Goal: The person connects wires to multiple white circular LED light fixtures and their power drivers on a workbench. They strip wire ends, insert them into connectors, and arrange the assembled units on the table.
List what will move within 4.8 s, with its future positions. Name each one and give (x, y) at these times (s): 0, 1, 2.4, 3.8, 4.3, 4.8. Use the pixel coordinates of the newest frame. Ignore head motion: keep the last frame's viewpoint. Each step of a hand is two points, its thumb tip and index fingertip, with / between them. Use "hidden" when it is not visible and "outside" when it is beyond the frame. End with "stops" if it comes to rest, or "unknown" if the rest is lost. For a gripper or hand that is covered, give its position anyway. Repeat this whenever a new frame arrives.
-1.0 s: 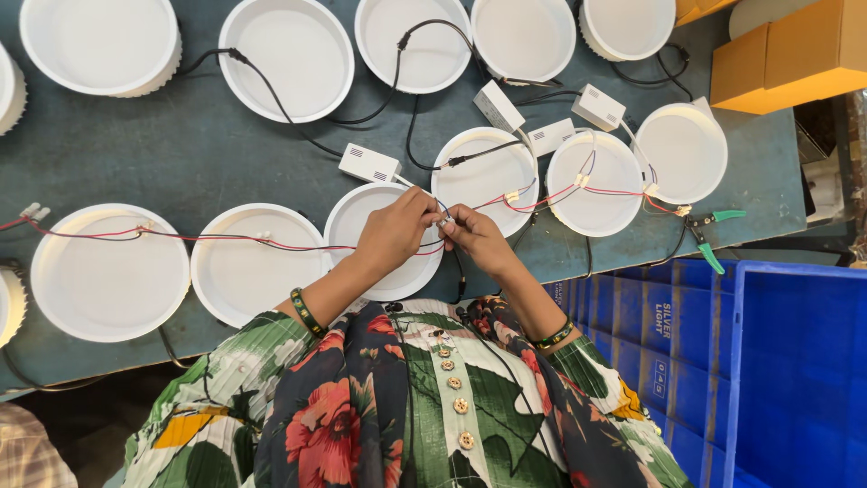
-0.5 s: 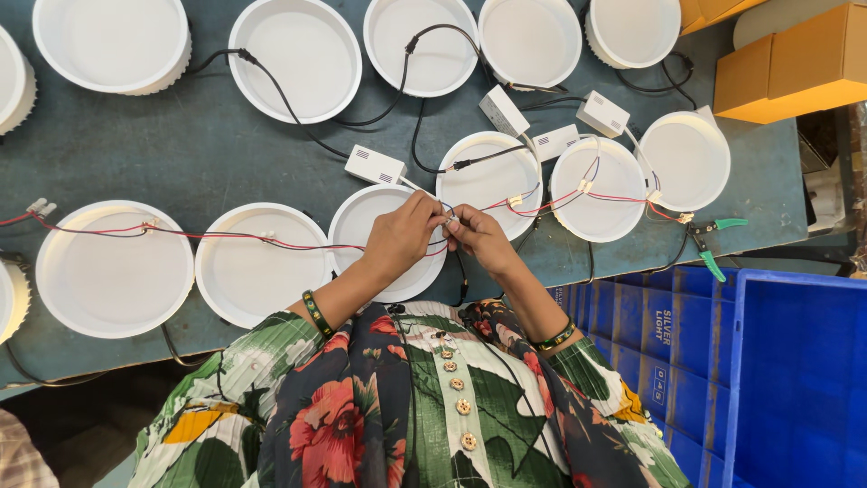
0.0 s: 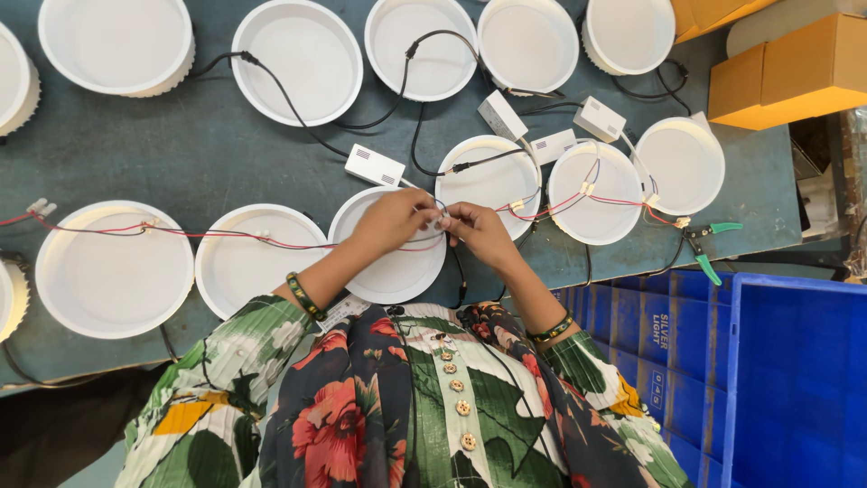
large white round LED light fixture: hidden hidden hidden (687, 318) (649, 309) (633, 333)
left hand: (433, 211)/(430, 211) (365, 164)/(376, 152) (563, 381)/(558, 374) (686, 319)/(682, 308) (654, 309)/(668, 284) (643, 317)/(635, 317)
right hand: (445, 220)/(441, 217) (489, 322)/(490, 311) (593, 425)/(585, 409) (696, 397)/(676, 398) (670, 365)/(654, 370) (676, 376)/(666, 366)

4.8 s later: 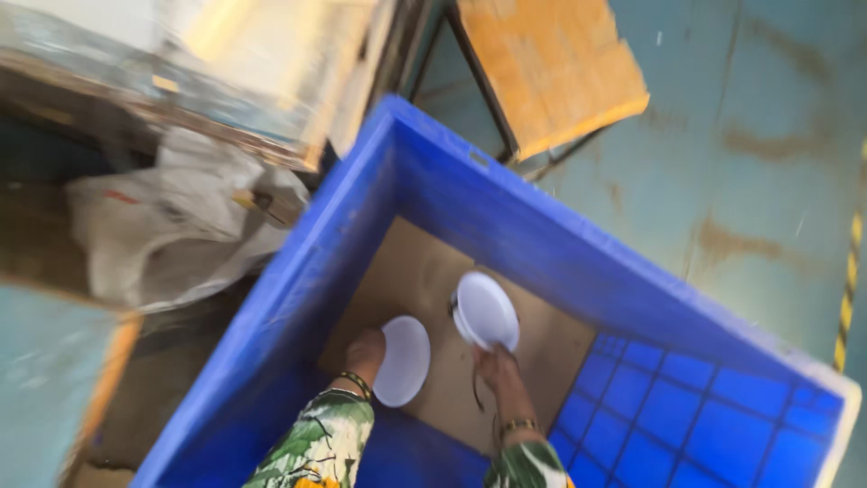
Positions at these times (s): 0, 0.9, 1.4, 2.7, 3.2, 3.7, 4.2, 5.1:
large white round LED light fixture: (400, 361) outside outside outside outside outside outside outside
small white round LED light fixture: (485, 313) (234, 479) outside hidden outside hidden hidden hidden
left hand: (384, 336)/(385, 335) outside outside outside unknown
right hand: (491, 322)/(479, 315) (365, 247)/(357, 255) outside outside outside outside outside outside

